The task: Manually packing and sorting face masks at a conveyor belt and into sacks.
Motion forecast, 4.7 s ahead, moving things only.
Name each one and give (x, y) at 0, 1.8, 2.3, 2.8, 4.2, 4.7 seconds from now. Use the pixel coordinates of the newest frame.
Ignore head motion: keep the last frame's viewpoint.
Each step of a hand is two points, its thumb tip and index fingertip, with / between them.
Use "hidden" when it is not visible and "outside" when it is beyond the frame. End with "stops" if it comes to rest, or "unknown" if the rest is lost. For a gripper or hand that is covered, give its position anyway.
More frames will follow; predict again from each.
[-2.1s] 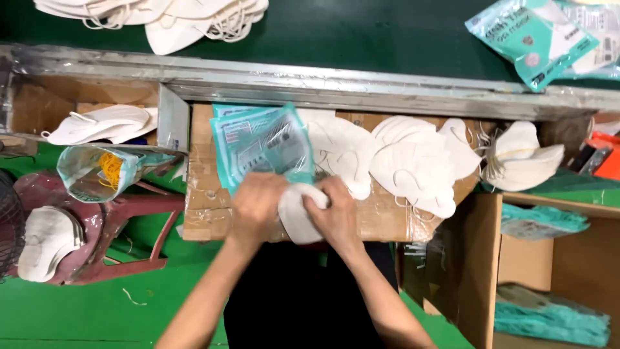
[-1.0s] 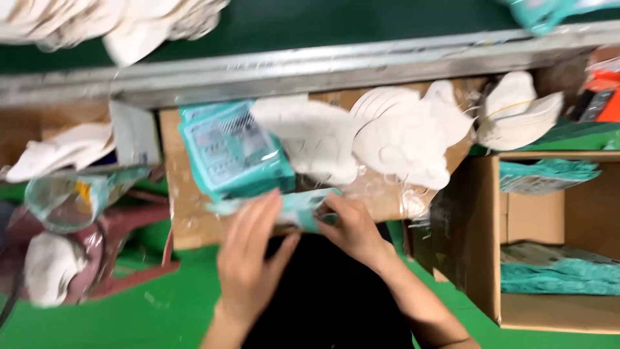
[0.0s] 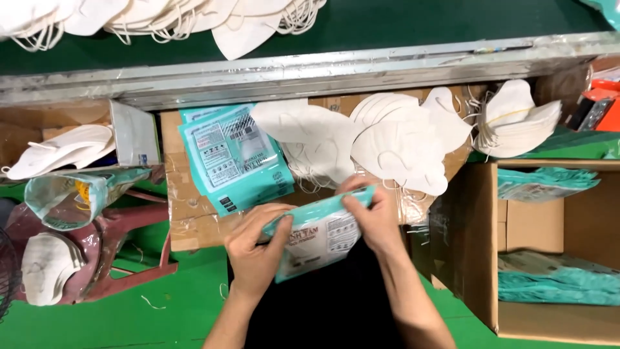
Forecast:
teal mask pouch: (318, 236) outside stops
stack of white masks: hidden (331, 213) (317, 217) (305, 220) (274, 181) (274, 172)
right hand: (350, 194)/(349, 192) (338, 233)/(351, 178) unknown

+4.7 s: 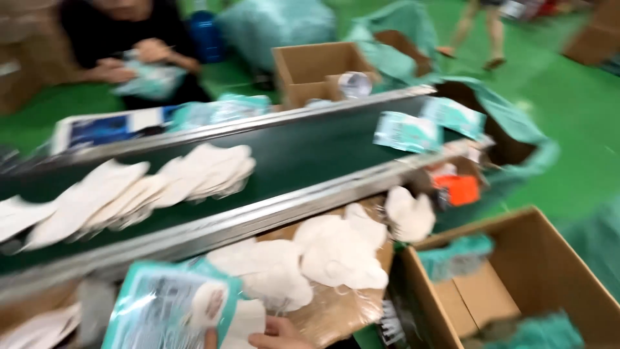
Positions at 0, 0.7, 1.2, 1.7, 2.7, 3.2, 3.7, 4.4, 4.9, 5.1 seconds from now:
teal mask pouch: hidden (263, 330) outside (325, 223) (359, 150) stops
teal mask pouch: hidden (194, 316) (194, 316) (194, 316) (194, 316) (194, 316) (194, 316) (205, 308) (184, 313) (189, 301)
stack of white masks: (231, 315) (258, 343) outside hidden hidden hidden hidden hidden hidden hidden
stack of white masks: hidden (267, 288) (267, 288) (267, 288) (262, 333) (255, 338) (270, 330) (282, 320) (246, 342) outside
right hand: (252, 337)/(249, 324) (281, 315)/(280, 285) (302, 314)/(299, 307) (334, 231)/(338, 225) outside/(264, 294) outside/(264, 296) outside/(267, 308) (298, 313)/(294, 296) (254, 328)/(252, 321) (246, 337)/(251, 323)

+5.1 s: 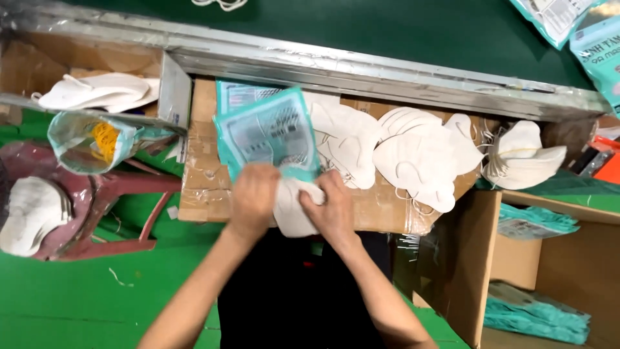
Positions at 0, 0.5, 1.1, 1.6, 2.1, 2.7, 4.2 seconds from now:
teal mask pouch: (268, 136) (277, 141) (288, 182) (319, 218) (319, 220) (344, 194) (587, 65)
stack of white masks: (295, 206) (304, 191) (290, 181) (324, 227) (323, 226) hidden hidden
stack of white masks: (344, 141) (344, 141) (344, 141) (344, 141) (344, 141) (344, 141) (364, 187)
left hand: (275, 179)/(274, 172) (287, 191)/(283, 183) (325, 244)/(326, 233) (281, 206)/(280, 195) (289, 203)/(291, 198) (318, 194)/(311, 171) (336, 185)/(341, 159)
right hand: (303, 194)/(312, 185) (312, 177)/(326, 158) (323, 200)/(325, 190) (367, 194)/(378, 178) (358, 200)/(359, 197) (365, 198)/(367, 194) (394, 213)/(425, 162)

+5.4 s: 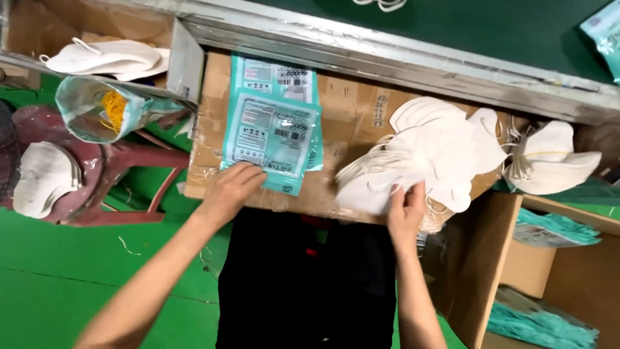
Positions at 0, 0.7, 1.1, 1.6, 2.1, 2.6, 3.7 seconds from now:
teal mask pouch: (269, 141) (337, 135) (325, 148) (335, 141) (352, 226) (346, 240) outside
stack of white masks: (378, 179) (339, 197) (346, 182) (337, 144) (342, 230) (343, 248) hidden
left hand: (254, 187)/(263, 174) (325, 183)/(325, 174) (330, 184)/(320, 164) (353, 257)/(354, 253) (307, 198)/(308, 187) (329, 214)/(327, 206) (332, 150)/(353, 133)
right hand: (397, 186)/(399, 180) (350, 179)/(364, 168) (356, 175)/(373, 159) (351, 188)/(353, 176) (401, 230)/(420, 214) (389, 218)/(390, 215) (367, 161)/(381, 134)

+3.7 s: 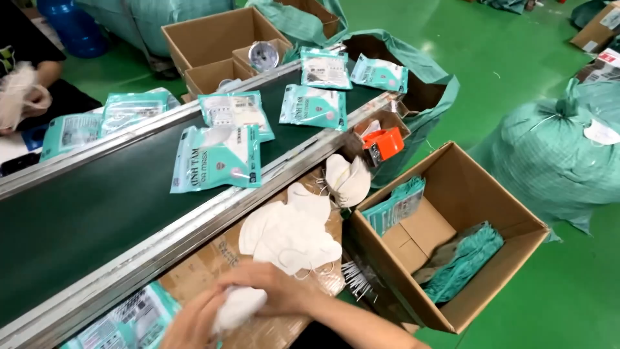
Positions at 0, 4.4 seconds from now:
teal mask pouch: (126, 325) (256, 325)
stack of white masks: (237, 306) (265, 348)
right hand: (233, 314)/(218, 292) (271, 296)/(279, 282)

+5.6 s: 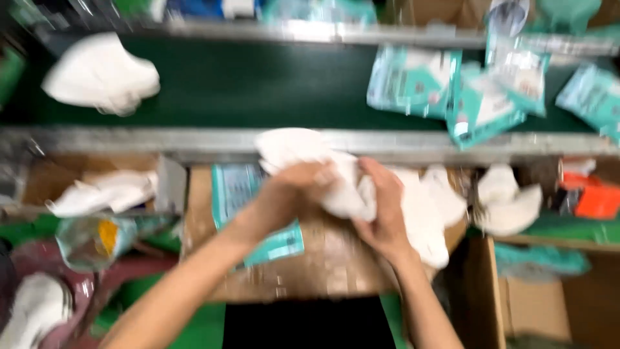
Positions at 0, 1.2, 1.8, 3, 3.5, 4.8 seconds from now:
teal mask pouch: (242, 199) (242, 199) (257, 196) (315, 233) (334, 264) (460, 106)
stack of white masks: (315, 170) (352, 236) (299, 238) (313, 234) (335, 274) hidden
stack of white masks: hidden (219, 92) (219, 92) (219, 92) (219, 92) (222, 77)
left hand: (311, 186)/(329, 172) (323, 255)/(309, 220) (272, 230)/(276, 219) (348, 307)/(349, 296) (304, 245)/(301, 240) (228, 93)/(235, 77)
right hand: (356, 203)/(365, 166) (371, 239)/(371, 226) (308, 222)/(309, 213) (340, 249)/(344, 242) (378, 238)/(381, 226) (364, 182)/(369, 158)

